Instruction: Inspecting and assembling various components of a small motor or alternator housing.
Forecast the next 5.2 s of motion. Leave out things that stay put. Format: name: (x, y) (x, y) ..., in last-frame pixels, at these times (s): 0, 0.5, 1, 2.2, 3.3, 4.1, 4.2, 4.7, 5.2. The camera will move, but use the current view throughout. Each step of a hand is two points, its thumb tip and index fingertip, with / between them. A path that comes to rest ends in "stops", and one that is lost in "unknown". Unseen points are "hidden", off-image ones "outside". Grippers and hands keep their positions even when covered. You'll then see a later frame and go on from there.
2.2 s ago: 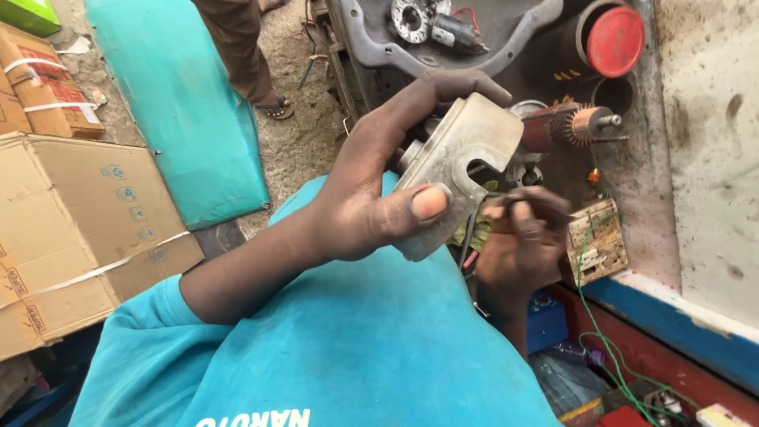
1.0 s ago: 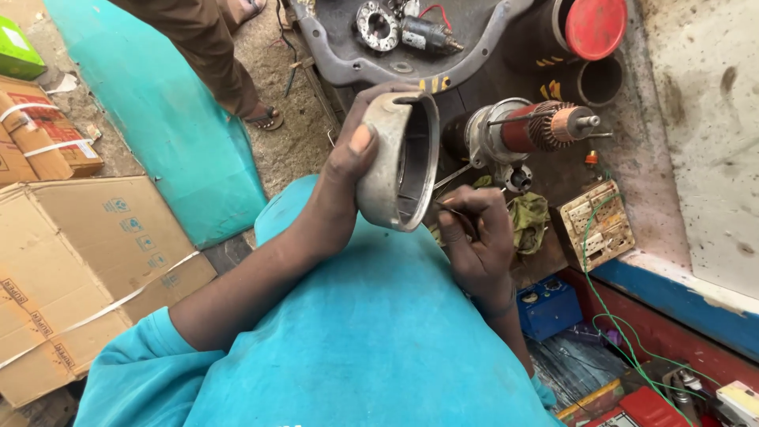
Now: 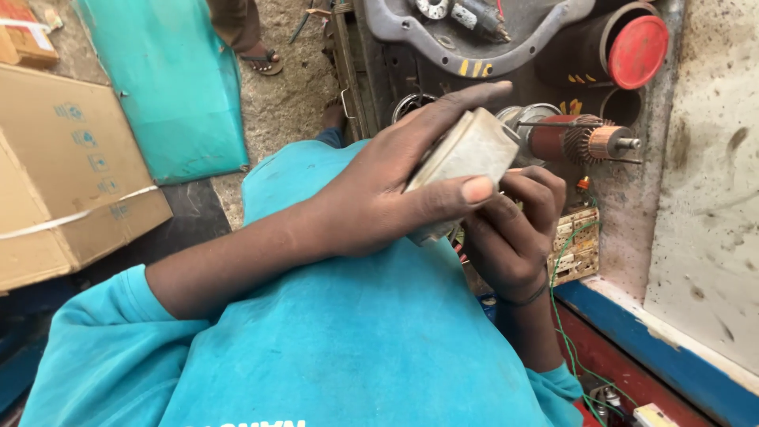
grey metal motor end cover: (463, 168) (466, 171) (467, 162) (482, 160) (501, 167) (501, 167) (505, 159) (516, 182) (532, 185)
left hand: (475, 191)/(490, 92) (465, 210)/(497, 107) (471, 199)/(487, 108) (475, 211)/(508, 101) (494, 217)/(528, 107) (515, 194)/(530, 112) (521, 180)/(525, 106) (540, 202)/(547, 118) (556, 218)/(563, 115)
right hand: (452, 207)/(461, 200) (430, 222)/(443, 200) (422, 209)/(453, 199) (453, 210)/(449, 200) (466, 198)/(458, 195) (457, 181)/(463, 172) (462, 174)/(471, 172) (457, 183)/(476, 175) (511, 199)/(506, 200)

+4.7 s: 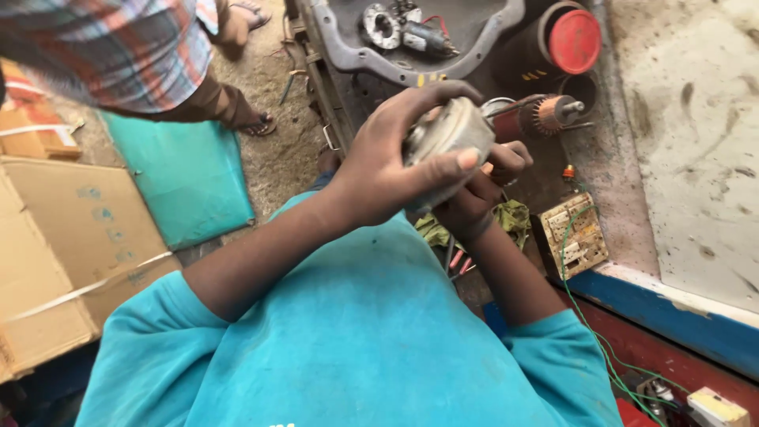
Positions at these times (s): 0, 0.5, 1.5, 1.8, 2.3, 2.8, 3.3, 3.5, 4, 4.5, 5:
grey metal motor end cover: (448, 148) (442, 136) (436, 132) (430, 132) (440, 129) (439, 132) (442, 128) (443, 138) (446, 140) (418, 154) (419, 158)
left hand: (463, 155)/(465, 95) (452, 148)/(461, 82) (441, 152)/(453, 83) (438, 142)/(447, 84) (453, 116)/(443, 79) (450, 117)/(442, 87) (444, 142)/(457, 83) (453, 148)/(458, 90) (431, 185)/(473, 75) (402, 201)/(434, 82) (393, 201)/(433, 83)
right hand: (420, 175)/(433, 163) (462, 173)/(457, 174) (417, 181)/(418, 167) (415, 182)/(416, 169) (433, 163)/(439, 157) (435, 159)/(433, 154) (415, 193)/(418, 186) (427, 170)/(432, 157) (417, 182)/(433, 174) (402, 200)/(414, 196) (407, 202)/(409, 201)

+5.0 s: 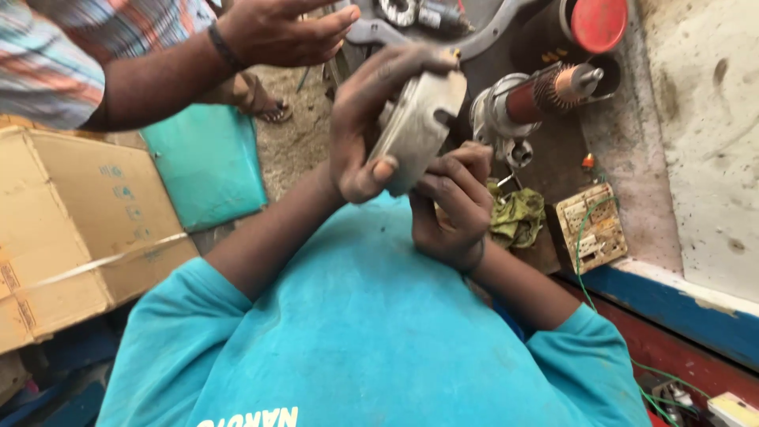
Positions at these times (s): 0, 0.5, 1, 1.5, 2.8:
grey metal motor end cover: (420, 128) (417, 116) (414, 101) (435, 113) (430, 108)
left hand: (391, 170)/(436, 52) (394, 126)/(435, 48) (388, 99)/(435, 39) (423, 98)/(448, 62) (410, 109)/(434, 52)
right hand: (410, 182)/(413, 180) (409, 162)/(412, 154) (416, 158)/(415, 151) (432, 170)/(431, 161) (419, 164)/(422, 161)

